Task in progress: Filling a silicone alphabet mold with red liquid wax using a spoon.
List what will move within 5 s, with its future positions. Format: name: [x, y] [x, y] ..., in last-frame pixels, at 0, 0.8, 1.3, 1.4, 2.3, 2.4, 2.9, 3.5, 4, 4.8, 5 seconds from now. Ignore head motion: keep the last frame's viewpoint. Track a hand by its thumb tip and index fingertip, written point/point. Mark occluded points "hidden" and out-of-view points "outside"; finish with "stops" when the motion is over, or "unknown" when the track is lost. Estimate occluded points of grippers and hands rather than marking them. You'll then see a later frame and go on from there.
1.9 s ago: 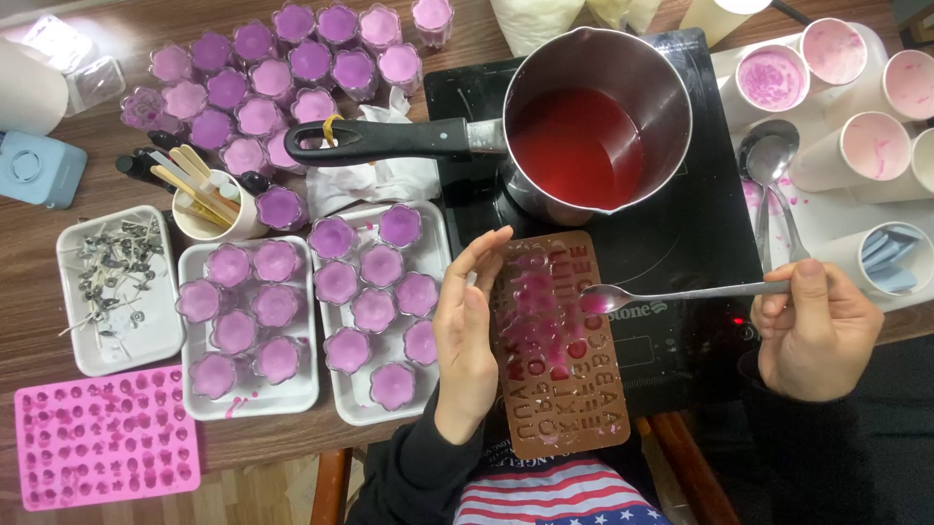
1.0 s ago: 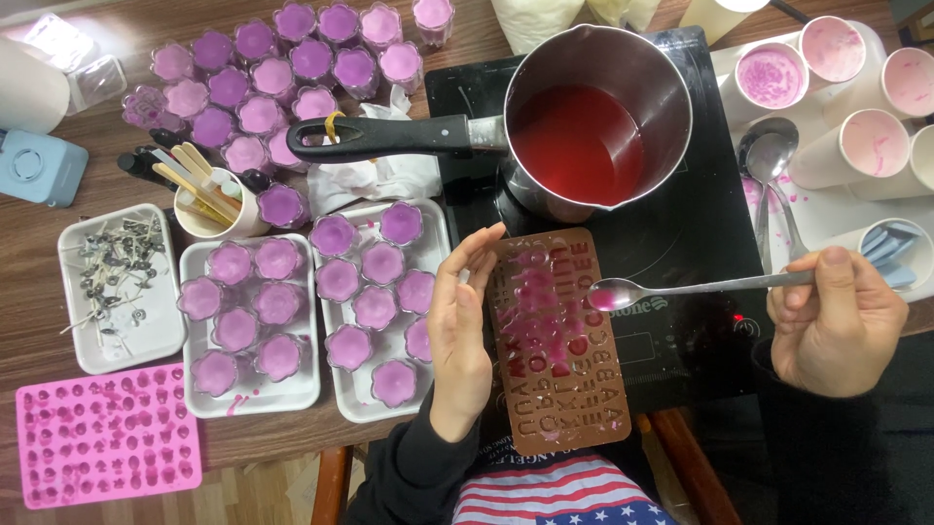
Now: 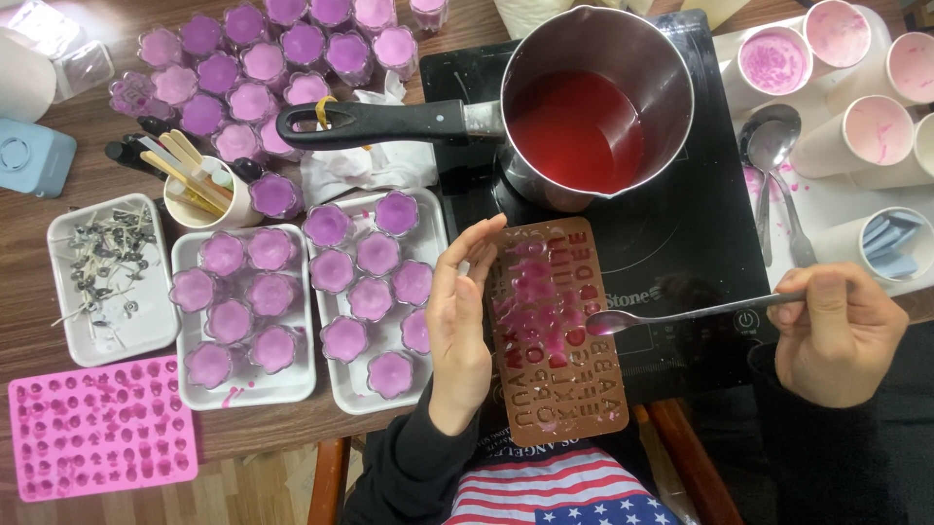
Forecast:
long-handled metal spoon: [706, 311] [701, 342] [699, 351] [698, 351] [738, 279] [740, 276] [635, 163] [676, 153] [706, 284] [706, 299] [712, 294]
right hand: [825, 273]/[791, 297] [834, 346]/[802, 339] [806, 354]/[786, 348] [804, 354]/[786, 350] unknown

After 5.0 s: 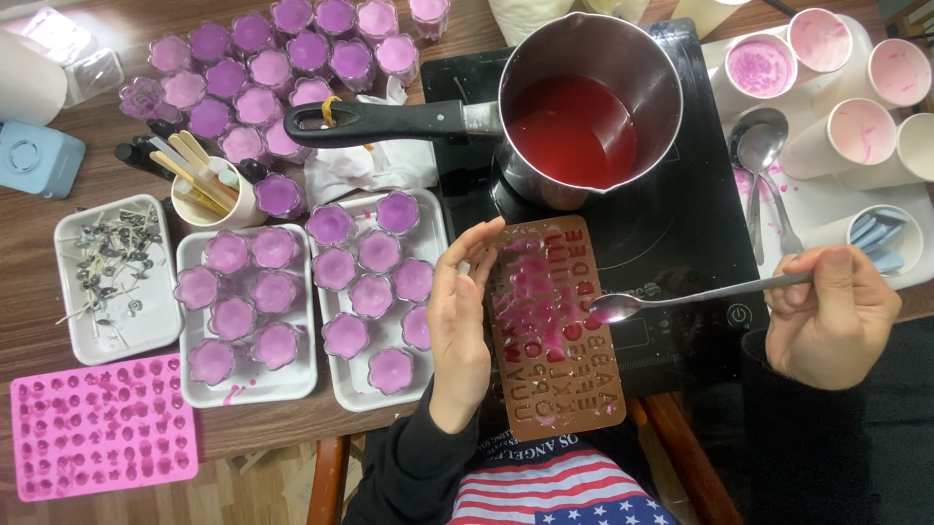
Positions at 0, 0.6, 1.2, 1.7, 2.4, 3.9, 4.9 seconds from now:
long-handled metal spoon: [706, 295] [700, 292] [701, 252] [672, 126] [605, 155] stops
brown silicone alphabet mold: [558, 328] [558, 328] [558, 328] [558, 328] [558, 328] [554, 331] [525, 326]
left hand: [464, 274]/[486, 227] [465, 275]/[478, 229] [456, 270]/[460, 224] [462, 275]/[461, 229] [480, 280]/[474, 232] [474, 241]/[480, 217] [431, 251]/[438, 227]
right hand: [843, 253]/[796, 283] [835, 247]/[790, 280] [841, 201]/[802, 237] [781, 121]/[753, 142] [635, 188]/[642, 172] [616, 409]/[643, 412] [606, 382]/[631, 383]

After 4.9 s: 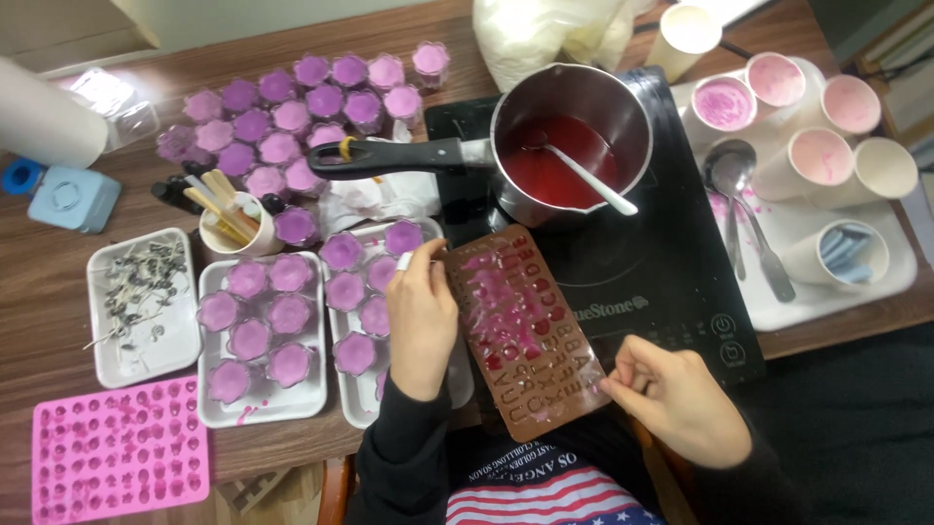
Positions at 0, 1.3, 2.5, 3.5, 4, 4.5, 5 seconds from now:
long-handled metal spoon: [582, 174] [582, 174] [582, 174] [597, 158] [594, 160] [597, 154] [616, 179]
brown silicone alphabet mold: [522, 331] [529, 304] [535, 305] [533, 303] [544, 303] [546, 296] [546, 296]
left hand: [435, 262]/[441, 241] [428, 338]/[419, 309] [432, 349]/[425, 320] [430, 320]/[426, 298] [441, 309]/[437, 307] [452, 205]/[443, 176] [413, 180]/[425, 174]
right hand: [601, 384]/[624, 384] [620, 267]/[634, 265] [634, 231]/[653, 186] [654, 194]/[663, 179] [627, 186]/[633, 157] [614, 168]/[620, 146] [673, 165]/[663, 150]

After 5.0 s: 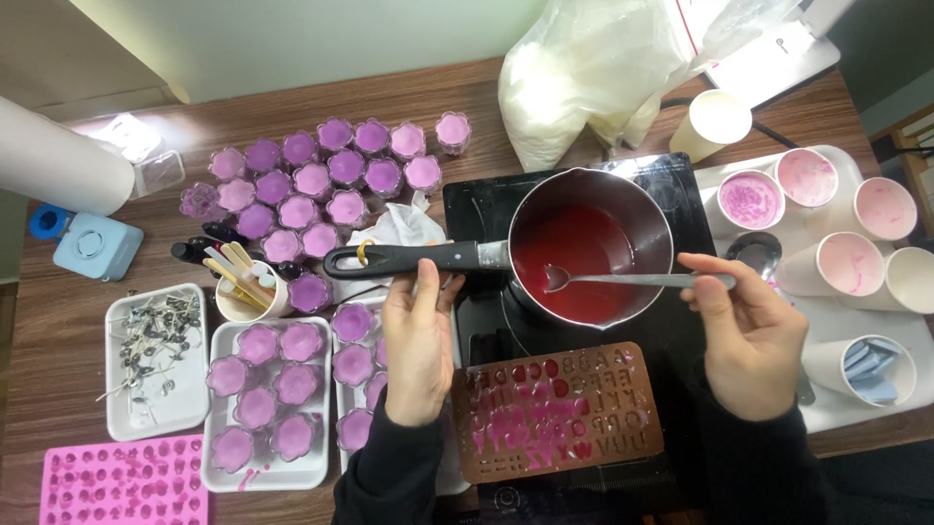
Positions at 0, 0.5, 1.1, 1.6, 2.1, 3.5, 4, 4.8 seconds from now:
long-handled metal spoon: [636, 279] [669, 273] [633, 289] [653, 289] [689, 324] [670, 358] [671, 360] [678, 359]
steel saucepan with black handle: [590, 249] [585, 255] [583, 264] [580, 258] [571, 253] stops
left hand: [423, 266]/[436, 257] [419, 271]/[429, 250] [413, 272]/[426, 257] [420, 279]/[434, 256] [462, 363]/[464, 308] [434, 405]/[471, 366] [427, 408]/[466, 367] [425, 406]/[466, 368]
right hand: [699, 280]/[689, 259] [748, 255]/[725, 257] [724, 274]/[701, 274] [767, 283]/[740, 292] [815, 330]/[786, 343] [771, 361]/[742, 365] [777, 364]/[746, 366] [786, 366]/[754, 368]

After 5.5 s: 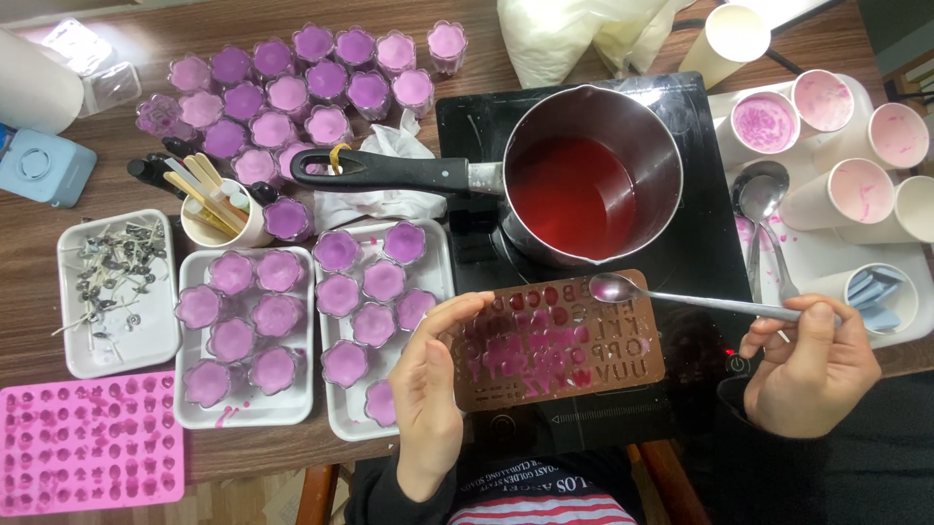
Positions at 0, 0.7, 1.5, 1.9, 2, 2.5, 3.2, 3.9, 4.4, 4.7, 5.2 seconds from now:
long-handled metal spoon: [703, 300] [679, 337] [663, 215] [634, 237] [637, 231] [675, 227] [718, 306] [704, 302] [709, 303] [727, 306] [702, 231]
left hand: [435, 337]/[477, 305] [432, 339]/[474, 307] [451, 349]/[495, 319] [447, 352]/[491, 321] [446, 352]/[491, 321] [463, 349]/[502, 319] [495, 346]/[484, 285] [493, 350]/[498, 301] [495, 350]/[505, 307] [488, 348]/[500, 305] [499, 346]/[503, 298]
right hand: [818, 308]/[787, 313] [778, 353]/[767, 349] [759, 227]/[724, 229] [727, 223]/[696, 226] [744, 221]/[713, 224] [801, 232]/[765, 239] [843, 305]/[812, 319] [820, 297]/[783, 309] [828, 300]/[787, 311] [852, 305]/[818, 319] [845, 240]/[794, 257]

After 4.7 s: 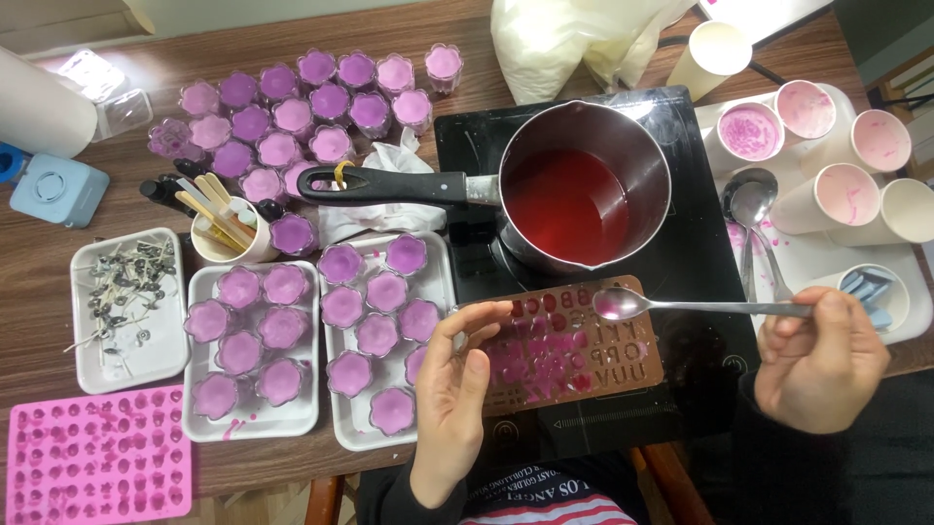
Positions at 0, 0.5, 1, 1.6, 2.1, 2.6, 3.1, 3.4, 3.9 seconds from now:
long-handled metal spoon: [715, 306] [686, 233] [654, 210] [624, 237] [664, 244] [696, 306] [685, 321] stops
left hand: [483, 345]/[494, 305] [493, 344]/[497, 299] [488, 350]/[476, 292] [481, 367]/[477, 308] [511, 380]/[485, 306] [523, 375]/[496, 302] [517, 375]/[498, 306] [512, 373]/[496, 308] [507, 372]/[495, 310]
right hand: [833, 301]/[802, 316] [819, 238]/[772, 255] [704, 214]/[692, 218] [716, 226]/[686, 232] [785, 246]/[750, 257] [818, 300]/[782, 317] [789, 311]/[756, 324] stops

